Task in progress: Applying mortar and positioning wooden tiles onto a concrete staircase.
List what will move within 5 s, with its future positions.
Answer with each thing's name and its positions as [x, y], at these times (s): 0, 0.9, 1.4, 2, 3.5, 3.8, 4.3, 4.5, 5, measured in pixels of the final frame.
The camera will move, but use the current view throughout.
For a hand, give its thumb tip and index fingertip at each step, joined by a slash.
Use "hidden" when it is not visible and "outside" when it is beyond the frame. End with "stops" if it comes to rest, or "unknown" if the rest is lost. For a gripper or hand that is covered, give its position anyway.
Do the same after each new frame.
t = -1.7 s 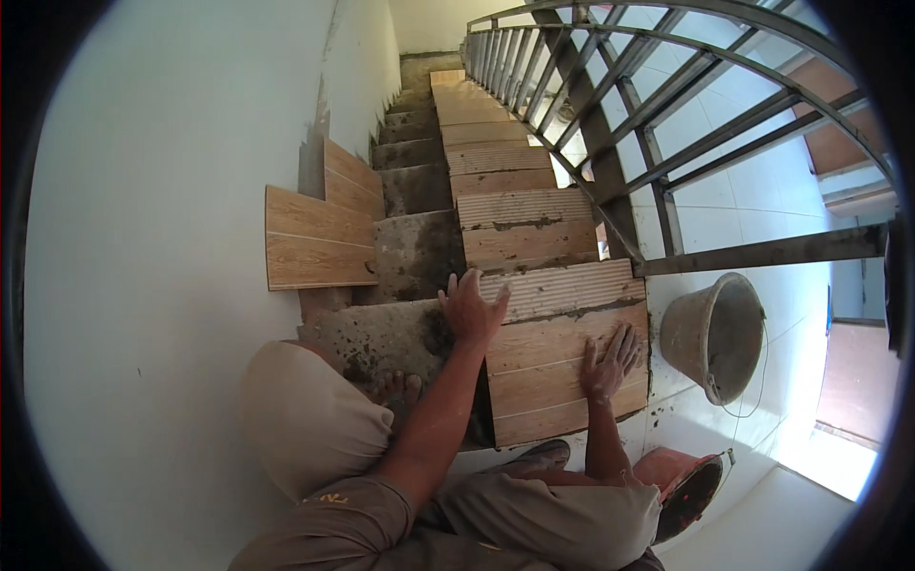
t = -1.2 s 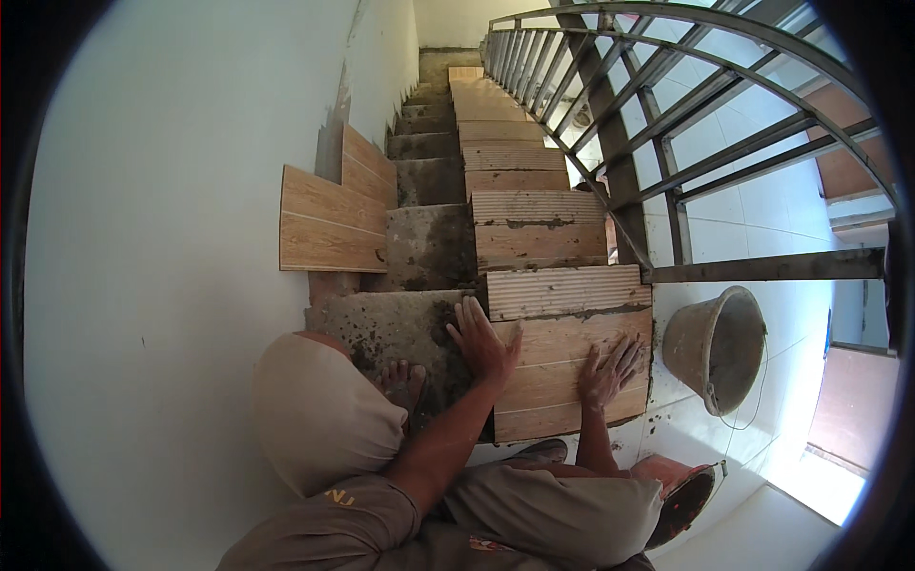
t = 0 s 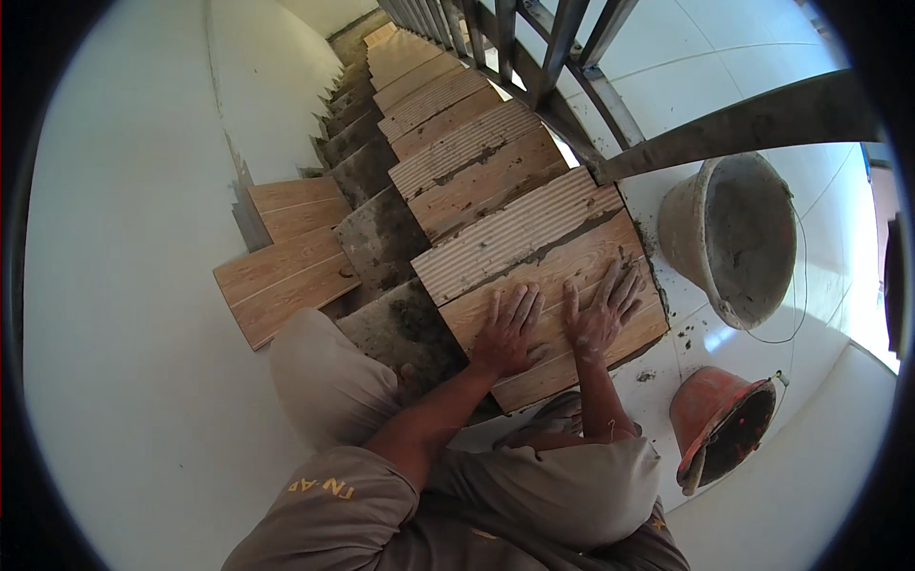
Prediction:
steel trowel with wooden handle: [699, 460] [699, 460] [699, 460] [699, 460] [699, 460] [699, 460] [699, 460] [713, 435] [716, 432]
left hand: [549, 349]/[538, 296] [549, 351]/[540, 296] [545, 351]/[537, 295] [535, 348]/[526, 292] [533, 347]/[527, 288] [535, 352]/[523, 291] [547, 345]/[535, 278] [565, 349]/[581, 286] [568, 350]/[588, 285]

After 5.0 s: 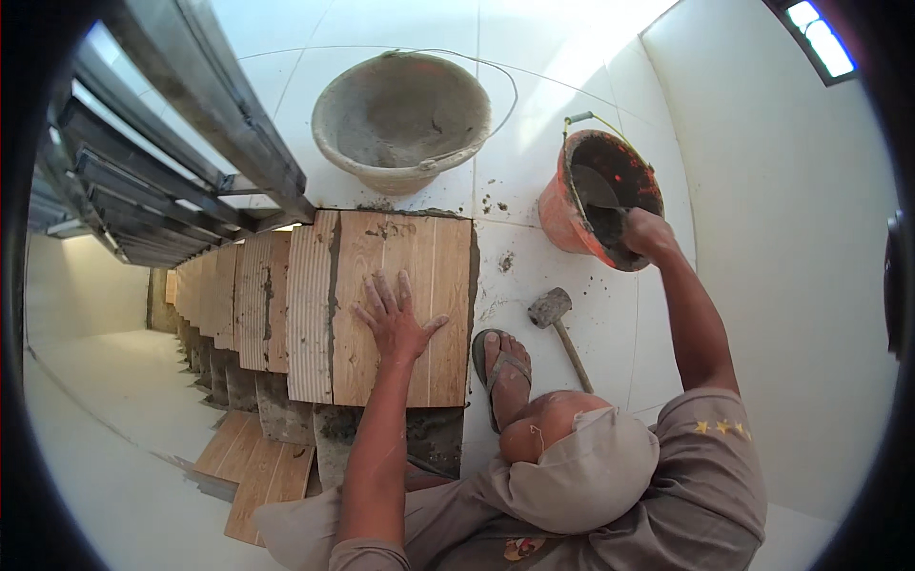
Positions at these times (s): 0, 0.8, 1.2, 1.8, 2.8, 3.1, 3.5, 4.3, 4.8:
steel trowel with wooden handle: [615, 208] [624, 292] [646, 293] [617, 314] [554, 277] [445, 270] [386, 300] [353, 309] [307, 312]
right hand: [629, 237]/[632, 232] [607, 335]/[624, 318] [650, 326]/[630, 320] [628, 334]/[611, 337] [557, 315]/[564, 300] [490, 282]/[469, 300] [416, 324]/[405, 334] [408, 358]/[411, 352] [446, 369]/[455, 336]

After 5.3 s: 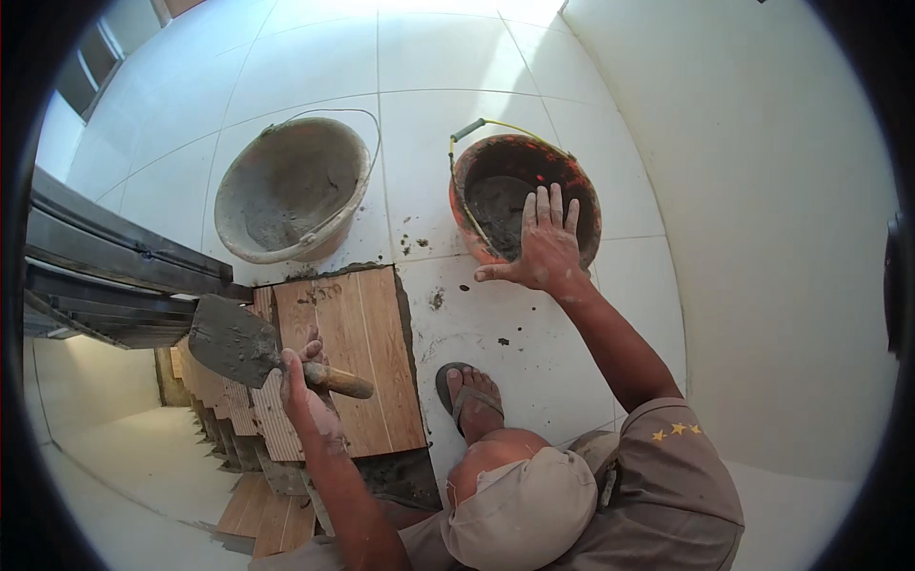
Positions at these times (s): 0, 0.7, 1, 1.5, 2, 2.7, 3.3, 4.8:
steel trowel with wooden handle: [273, 360] [259, 374] [254, 373] [259, 375] [373, 322] [455, 281] [468, 357] [430, 257]
left hand: [282, 353]/[309, 345] [265, 365]/[291, 354] [258, 365]/[285, 353] [267, 371]/[293, 360] [374, 353]/[377, 335] [373, 381]/[345, 345] [374, 377]/[346, 341] [382, 377]/[353, 337]
right hand: [479, 280]/[539, 191] [460, 283]/[520, 199] [470, 314]/[507, 252] [454, 359]/[471, 298] [411, 379]/[411, 361] [477, 316]/[475, 295] [504, 378]/[492, 363] [444, 294]/[450, 281]

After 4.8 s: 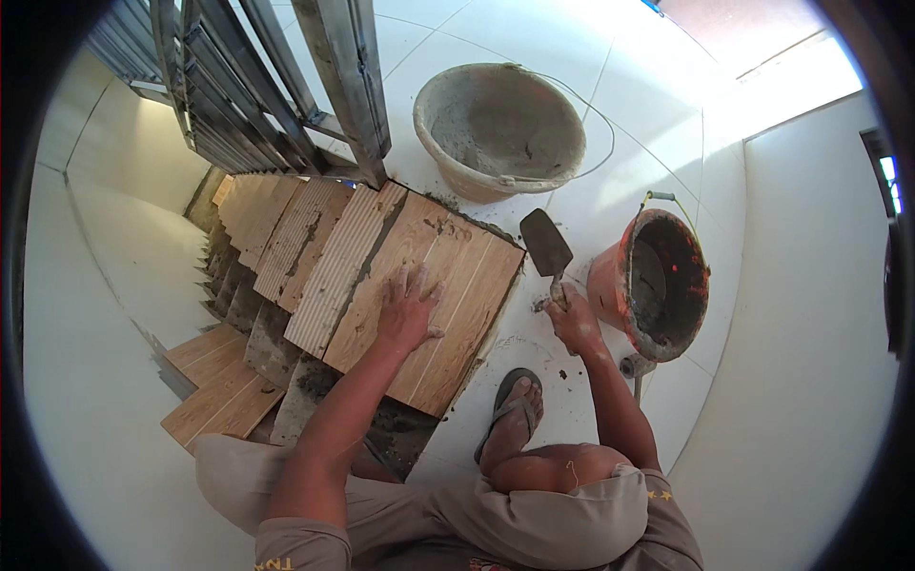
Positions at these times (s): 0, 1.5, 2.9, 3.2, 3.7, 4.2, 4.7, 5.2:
steel trowel with wooden handle: [553, 268] [464, 196] [553, 246] [556, 248] [532, 216] [515, 225] [535, 234] [553, 228]
right hand: [544, 306]/[553, 298] [488, 231]/[493, 226] [576, 273]/[578, 275] [585, 280]/[585, 279] [564, 254]/[558, 238] [544, 260]/[542, 249] [568, 269]/[566, 268] [591, 270]/[580, 258]

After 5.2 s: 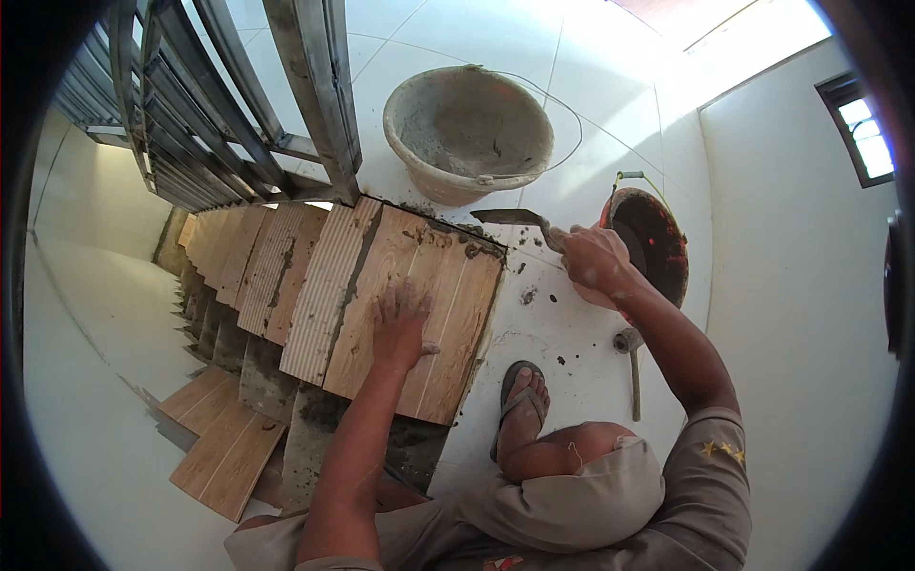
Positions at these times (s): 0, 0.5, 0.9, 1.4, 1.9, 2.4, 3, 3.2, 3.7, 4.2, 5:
steel trowel with wooden handle: [533, 220] [535, 241] [557, 266] [542, 291] [524, 369] [522, 303] [507, 416] [500, 439] [569, 302] [548, 287] [517, 248]
right hand: [576, 255]/[564, 245] [566, 264]/[568, 263] [560, 293]/[568, 284] [543, 325]/[542, 324] [536, 394]/[541, 389] [523, 333]/[527, 327] [507, 463]/[505, 457] [507, 477]/[507, 465] [580, 345]/[590, 331] [545, 323]/[552, 313] [516, 275]/[524, 271]

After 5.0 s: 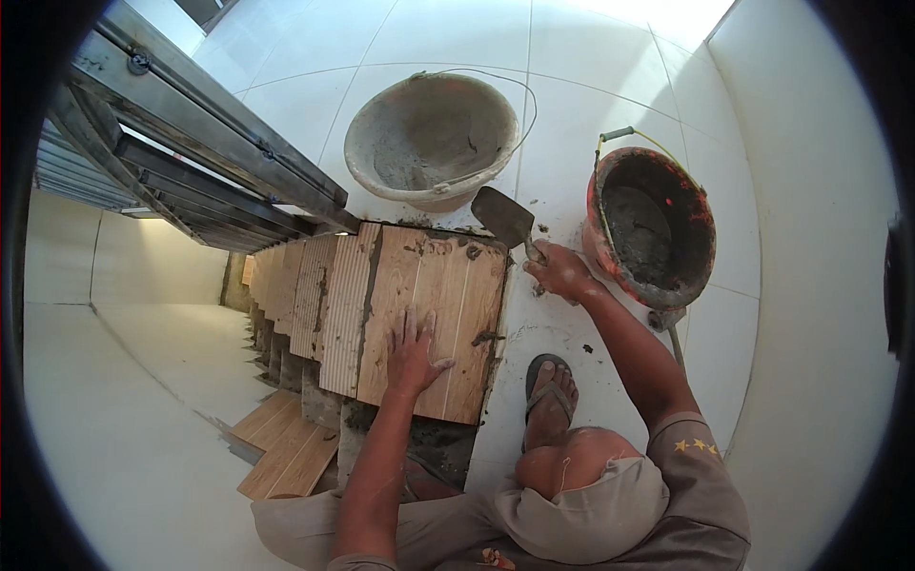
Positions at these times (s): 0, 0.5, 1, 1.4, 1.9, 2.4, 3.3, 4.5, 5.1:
steel trowel with wooden handle: [523, 238] [500, 277] [475, 234] [464, 258] [427, 221] [428, 237] [422, 431] [502, 311] [462, 243]
left hand: [451, 364]/[431, 313] [451, 365]/[432, 314] [457, 366]/[437, 316] [459, 366]/[435, 319] [372, 394]/[347, 407] [341, 373]/[326, 376] [304, 378]/[315, 375] [374, 314]/[328, 293] [370, 315]/[325, 294]
right hand: [526, 267]/[536, 260] [520, 302]/[524, 288] [503, 269]/[495, 244] [492, 299]/[482, 272] [446, 242]/[440, 217] [448, 263]/[448, 248] [462, 435]/[445, 420] [517, 346]/[520, 332] [482, 276]/[481, 257]

